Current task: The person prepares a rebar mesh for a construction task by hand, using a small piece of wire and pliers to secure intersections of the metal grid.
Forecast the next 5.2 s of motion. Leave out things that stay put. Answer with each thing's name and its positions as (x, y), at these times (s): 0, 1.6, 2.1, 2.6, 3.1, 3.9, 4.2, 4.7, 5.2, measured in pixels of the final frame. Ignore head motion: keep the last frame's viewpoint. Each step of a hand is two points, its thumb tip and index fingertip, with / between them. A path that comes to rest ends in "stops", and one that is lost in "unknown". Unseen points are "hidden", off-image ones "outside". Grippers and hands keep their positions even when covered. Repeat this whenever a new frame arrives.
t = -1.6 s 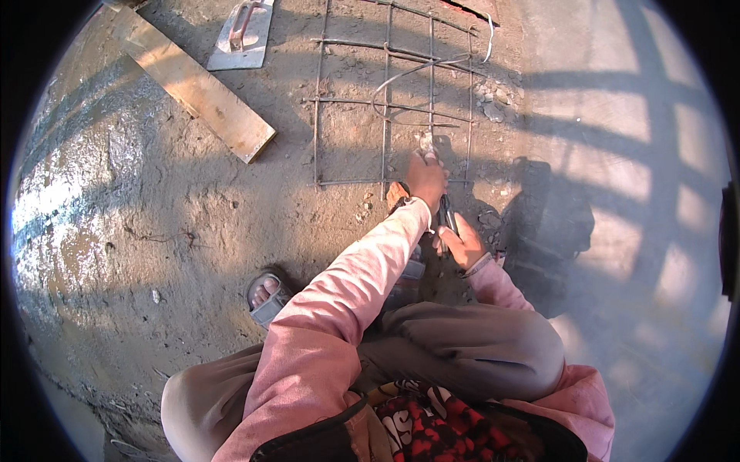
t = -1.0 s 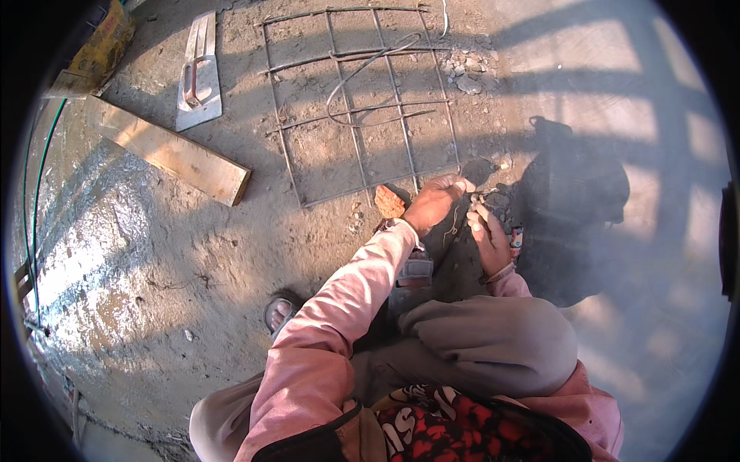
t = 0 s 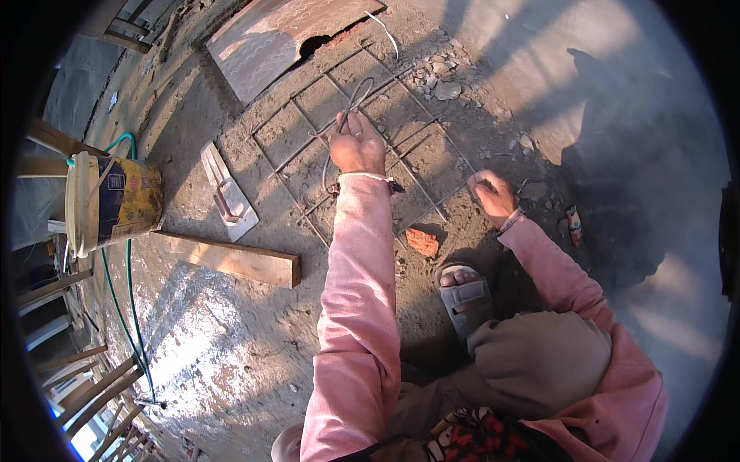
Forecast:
rebar mesh with bent handle: (358, 144) (334, 128) (361, 156) stops
short piece of tie wire: hidden hidden hidden hidden hidden hidden hidden (407, 205) (420, 215)
left hand: (334, 127)/(340, 112) (318, 79)/(334, 72) (345, 117)/(349, 107) (386, 184)/(383, 166) (386, 188)/(389, 172) (386, 187)/(389, 175) (388, 183)/(386, 174) (386, 195)/(395, 180) (408, 213)/(403, 209)
right hand: (474, 185)/(471, 181) (437, 327)/(432, 321) (427, 276)/(425, 266) (439, 189)/(434, 185) (442, 181)/(436, 174) (435, 180)/(428, 175) (431, 196)/(423, 190) (425, 215)/(413, 217) (439, 217)/(432, 216)

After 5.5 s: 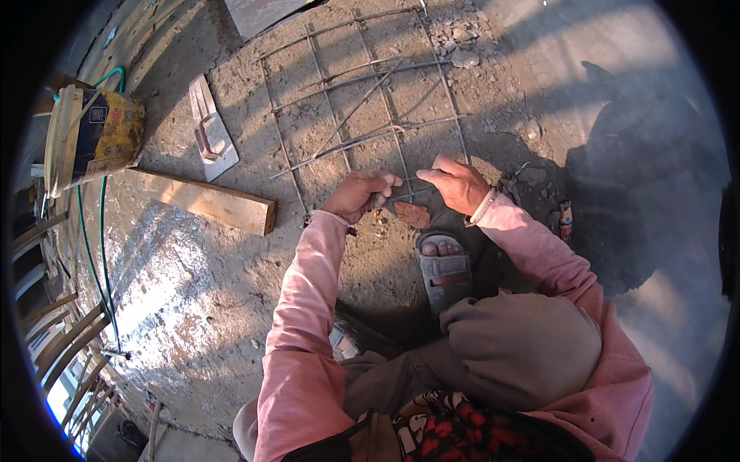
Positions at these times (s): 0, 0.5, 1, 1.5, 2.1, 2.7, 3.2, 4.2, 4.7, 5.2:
short piece of tie wire: (409, 179) (410, 181) (415, 164) (410, 162) (401, 136) (400, 133) (402, 132) (399, 132) stops
left hand: (389, 176)/(395, 185) (397, 183)/(397, 190) (381, 141)/(378, 129) (383, 138)/(380, 130) (386, 137)/(382, 126) (383, 124)/(383, 117) (381, 121)/(385, 112) (380, 122)/(381, 116) (380, 121)/(376, 120) (388, 125)/(386, 116)
right hand: (439, 183)/(423, 177) (441, 182)/(432, 178) (427, 170)/(422, 168) (417, 170)/(412, 168) (415, 147)/(410, 147) (414, 143)/(413, 140) (413, 142)/(414, 138) (410, 142)/(408, 142) (413, 141)/(415, 139) (404, 143)/(405, 140)

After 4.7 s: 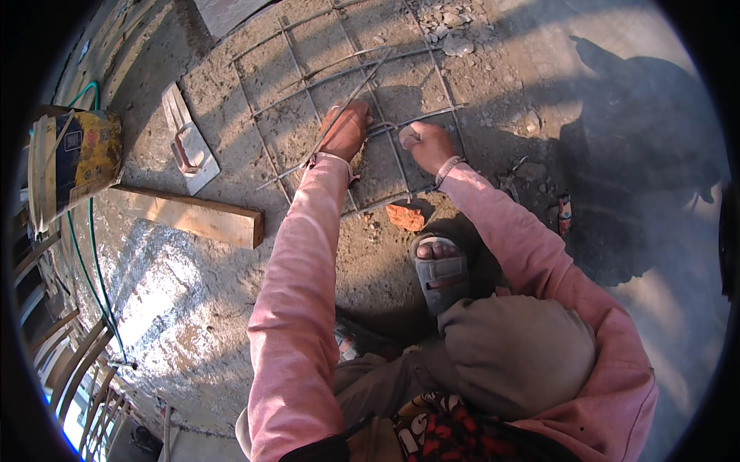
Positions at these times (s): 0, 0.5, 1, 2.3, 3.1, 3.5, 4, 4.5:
long-handled pliers: (509, 187) (509, 187) hidden hidden (505, 209) (526, 221) (497, 177) (447, 95)
left hand: (369, 118)/(365, 116) (378, 123)/(375, 114) (383, 140)/(378, 113) (389, 129)/(384, 121) (395, 127)/(386, 123) (392, 122)/(386, 121) (392, 129)/(383, 119) (391, 128)/(382, 119)
right hand: (405, 139)/(407, 136) (396, 143)/(396, 139) (395, 145)/(391, 142) (400, 126)/(405, 125) (496, 204)/(519, 182) (521, 211)/(516, 202) (510, 215)/(493, 182) (497, 77)/(450, 69)

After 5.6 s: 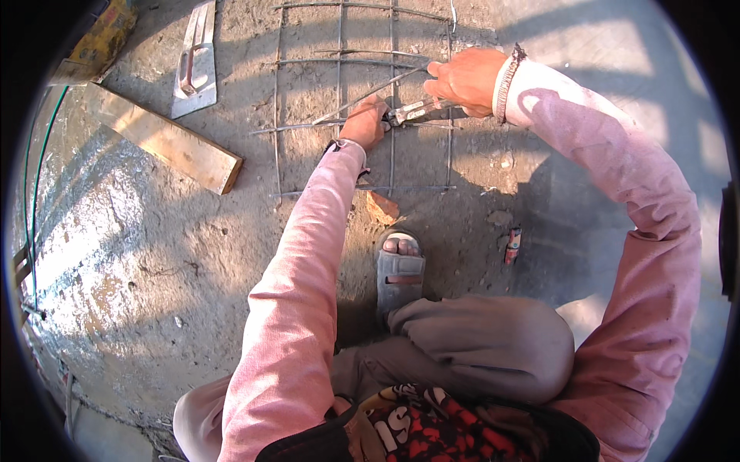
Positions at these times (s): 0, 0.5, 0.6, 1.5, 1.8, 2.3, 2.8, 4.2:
long-handled pliers: (425, 106) (424, 101) (413, 104) (416, 106) (430, 98) (443, 106) (402, 100) (422, 104)
right hand: (466, 96)/(445, 82) (467, 106)/(440, 89) (446, 90)/(436, 80) (451, 94)/(448, 82) (460, 92)/(465, 89) (471, 112)/(469, 108) (427, 78)/(414, 63) (442, 95)/(440, 93)

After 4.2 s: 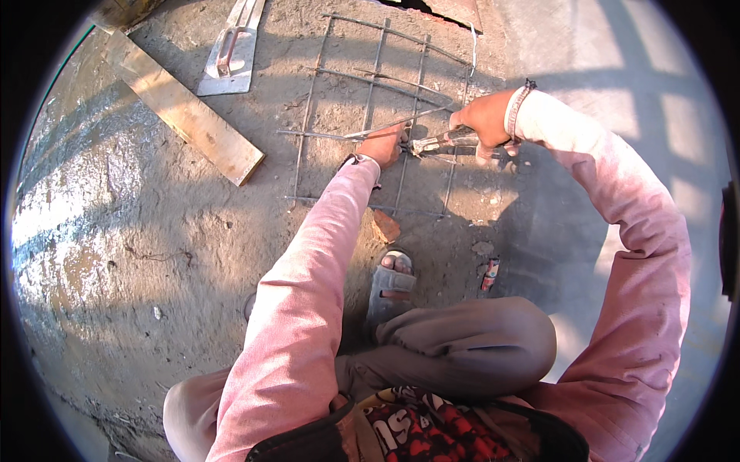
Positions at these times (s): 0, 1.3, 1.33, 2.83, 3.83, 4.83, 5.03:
long-handled pliers: (449, 140) (439, 135) (439, 136) (459, 138) (447, 270) hidden hidden
short piece of tie wire: (408, 148) (408, 147) (408, 148) (409, 148) (428, 151) stops
short piece of tie wire: hidden hidden hidden hidden (418, 206) (418, 207) (403, 196)
left hand: (396, 150)/(404, 130) (397, 146)/(402, 131) (396, 146)/(401, 131) (398, 149)/(402, 134) (415, 204)/(419, 219) (410, 189)/(409, 184) (391, 201)/(386, 194)
right hand: (469, 136)/(464, 133) (475, 130)/(463, 117) (475, 130)/(463, 117) (482, 125)/(485, 121) (464, 293)/(461, 287) (424, 214)/(422, 211) (417, 203)/(417, 200)

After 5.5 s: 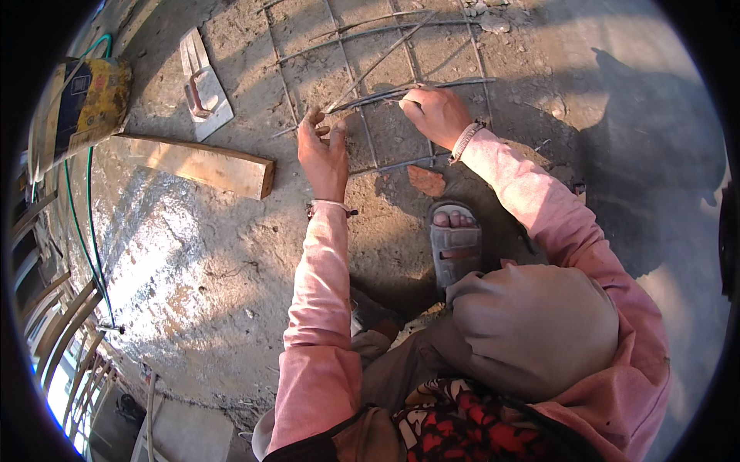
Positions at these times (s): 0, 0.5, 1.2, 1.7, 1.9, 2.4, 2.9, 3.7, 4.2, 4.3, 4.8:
short piece of tie wire: (393, 102) (375, 110) (369, 120) (357, 114) (356, 113) (361, 115) (362, 115) (362, 109) stops
left hand: (340, 118)/(326, 112) (337, 106)/(325, 105) (342, 103)/(330, 102) (333, 111)/(321, 113) (354, 132)/(349, 133) (356, 110)/(354, 107) (349, 113)/(346, 104) (364, 118)/(356, 101) (360, 113)/(352, 103) (358, 114)/(349, 106) (356, 107)/(344, 104)
right hand: (406, 102)/(411, 106) (387, 106)/(398, 110) (387, 113)/(391, 119) (366, 111)/(364, 116) (364, 110)/(362, 117) (368, 113)/(365, 117) (371, 113)/(373, 109) (375, 113)/(370, 111) (364, 102)/(366, 101) (365, 103)/(366, 103) (367, 112)/(374, 112)

